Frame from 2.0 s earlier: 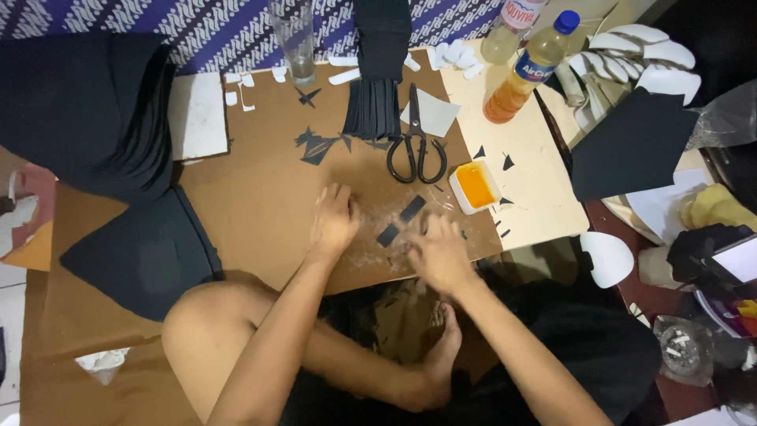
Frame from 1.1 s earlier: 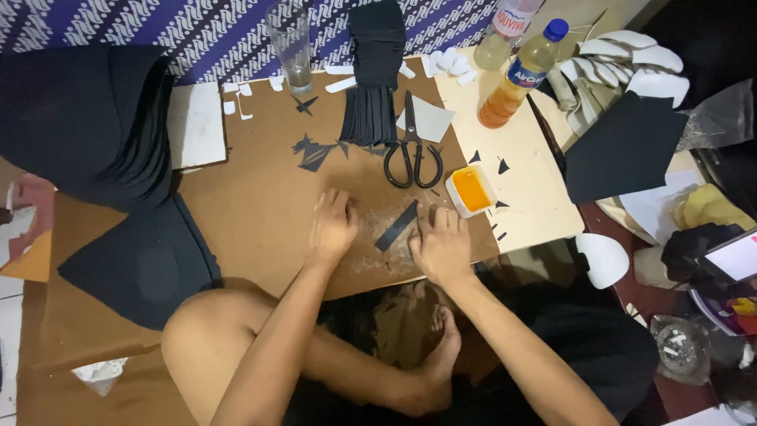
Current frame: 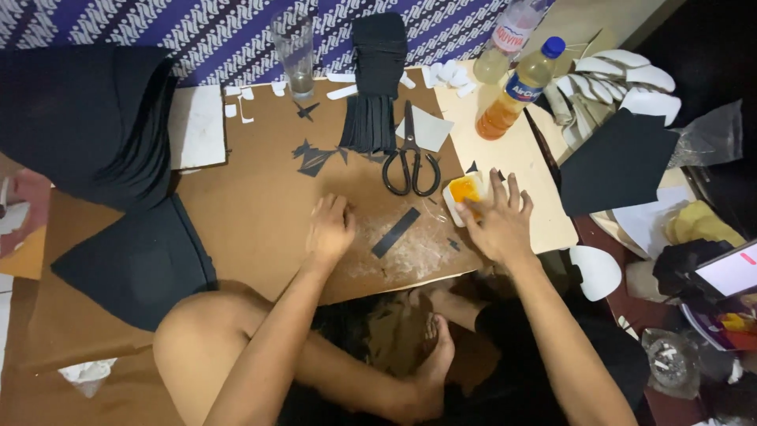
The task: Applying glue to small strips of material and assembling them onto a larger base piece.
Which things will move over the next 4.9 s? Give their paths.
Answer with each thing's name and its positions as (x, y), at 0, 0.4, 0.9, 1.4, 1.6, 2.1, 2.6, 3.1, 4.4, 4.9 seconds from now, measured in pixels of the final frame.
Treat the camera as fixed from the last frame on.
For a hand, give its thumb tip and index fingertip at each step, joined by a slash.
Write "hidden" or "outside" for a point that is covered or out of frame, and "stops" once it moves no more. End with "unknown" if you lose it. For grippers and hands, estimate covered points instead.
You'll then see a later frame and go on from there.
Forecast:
left hand: (347, 211)/(347, 213) (349, 212)/(346, 214) (347, 211)/(346, 213) (347, 212)/(346, 212) (347, 212)/(346, 214) (348, 212)/(346, 214) (348, 213)/(345, 216) (349, 213)/(346, 214) (348, 210)/(347, 212) (352, 200)/(355, 198)
right hand: (456, 206)/(464, 204) (473, 225)/(482, 217) (393, 253)/(401, 223) (392, 261)/(387, 235) (391, 264)/(384, 239) (378, 279)/(369, 254) (373, 281)/(366, 255) (406, 234)/(418, 225) (404, 245)/(414, 226) (398, 276)/(408, 275)

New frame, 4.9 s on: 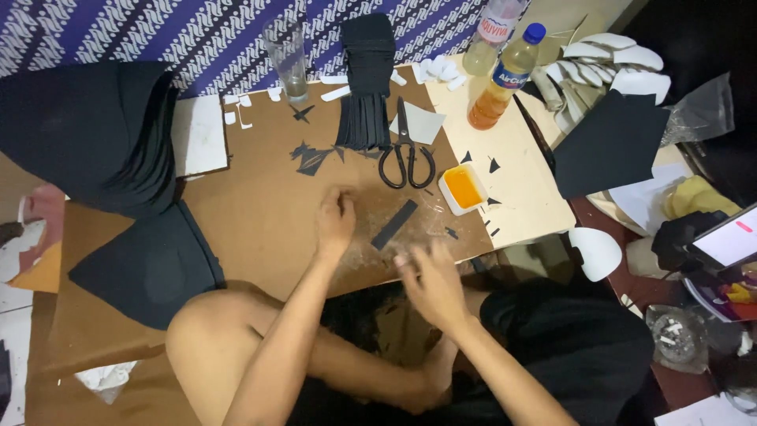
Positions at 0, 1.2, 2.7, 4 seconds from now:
narrow black strip: (394, 225) (395, 222) (394, 220) (498, 134)
left hand: (349, 194)/(352, 192) (383, 181)/(389, 201) (351, 187)/(357, 191) (350, 185)/(352, 191)
right hand: (396, 262)/(405, 261) (417, 214)/(411, 217) (407, 213)/(420, 202) (518, 134)/(531, 125)

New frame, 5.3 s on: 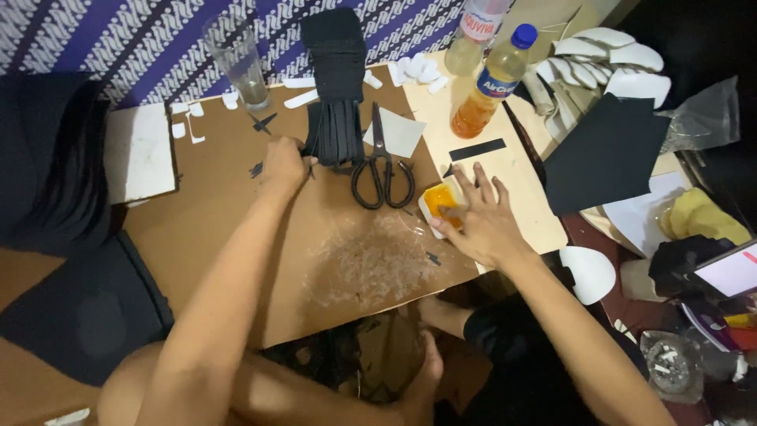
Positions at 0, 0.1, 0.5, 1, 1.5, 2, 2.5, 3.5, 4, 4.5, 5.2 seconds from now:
narrow black strip: hidden hidden (282, 117) (381, 255) (374, 263) stops
left hand: (311, 161)/(303, 153) (304, 162)/(300, 155) (274, 137)/(271, 138) (358, 274)/(358, 269) (359, 277)/(343, 271) (355, 275)/(339, 267) (337, 285)/(331, 281) (333, 284)/(332, 283) (335, 287)/(329, 283) (334, 283)/(332, 286) (329, 275)/(329, 275)
right hand: (427, 221)/(440, 211) (439, 220)/(445, 207) (450, 240)/(459, 238) (450, 247)/(457, 243) (411, 270)/(412, 270) (407, 272)/(392, 256) (372, 320)/(369, 305) (380, 288)/(374, 258) (403, 271)/(400, 243) (366, 323)/(356, 290) (390, 273)/(393, 243)

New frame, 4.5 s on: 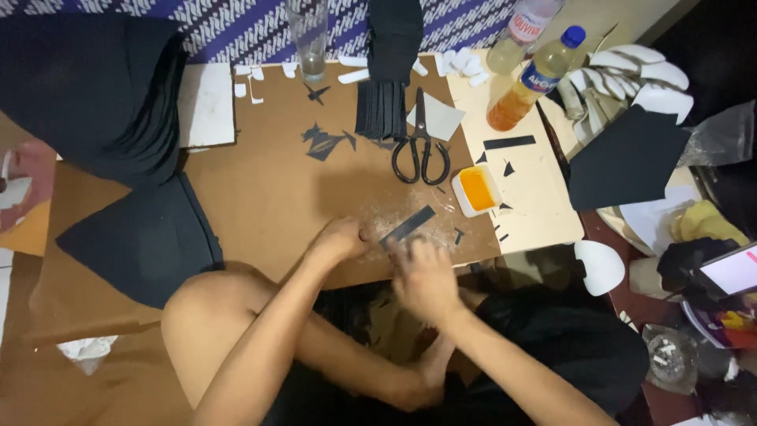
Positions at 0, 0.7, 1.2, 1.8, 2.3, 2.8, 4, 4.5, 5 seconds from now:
narrow black strip: (407, 226) (407, 226) (407, 226) (407, 226) (407, 227) (407, 228) (421, 215) (443, 228) (456, 231)
left hand: (368, 243)/(364, 246) (363, 236)/(360, 239) (365, 221)/(362, 233) (373, 248)/(372, 244) (384, 250)/(371, 245) (378, 246)/(367, 242) (399, 211)/(401, 222) (412, 246)/(415, 246) (413, 243)/(414, 243)
right hand: (398, 278)/(393, 247) (424, 236)/(429, 211) (380, 285)/(380, 247) (464, 250)/(464, 245) (447, 263)/(461, 243) (436, 260)/(449, 233) (428, 264)/(455, 235) (465, 231)/(461, 219) (485, 229)/(510, 202)

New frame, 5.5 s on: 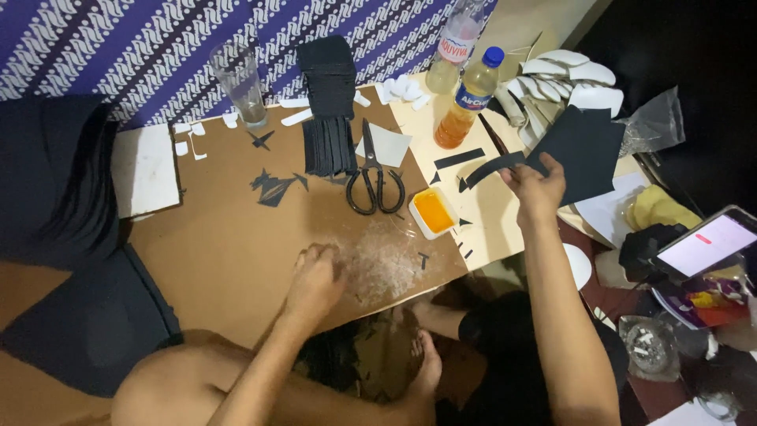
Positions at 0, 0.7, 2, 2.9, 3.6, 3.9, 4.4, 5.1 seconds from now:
narrow black strip: (494, 166) (469, 164) stops
narrow black strip: hidden hidden hidden (290, 142) (360, 257) (358, 260) (352, 266) (352, 266)
left hand: (348, 266)/(336, 254) (339, 290)/(335, 265) (309, 159)/(301, 160) (283, 150)/(283, 146) (346, 274)/(337, 275) (346, 272)/(331, 271) (322, 288)/(317, 285) (320, 286)/(318, 283)
right hand: (520, 169)/(543, 157) (493, 163)/(512, 154) (417, 222)/(429, 210) (441, 233)/(449, 232) (393, 267)/(382, 242) (390, 261)/(376, 248) (368, 296)/(351, 281) (341, 317)/(344, 303)

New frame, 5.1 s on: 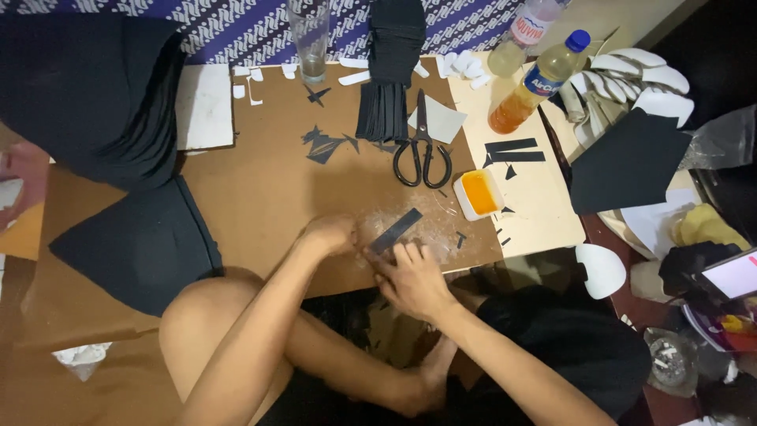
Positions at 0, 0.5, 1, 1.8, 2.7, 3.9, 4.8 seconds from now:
left hand: (355, 248)/(353, 246) (353, 251)/(350, 249) (353, 250)/(353, 248) (357, 251)/(356, 248) (352, 242)/(362, 241) (358, 259)/(361, 260) (364, 250)/(362, 259)
right hand: (377, 279)/(380, 267) (419, 235)/(421, 220) (395, 282)/(396, 269) (409, 237)/(415, 221) (392, 270)/(399, 251) (413, 249)/(419, 238) (428, 268)/(442, 234)

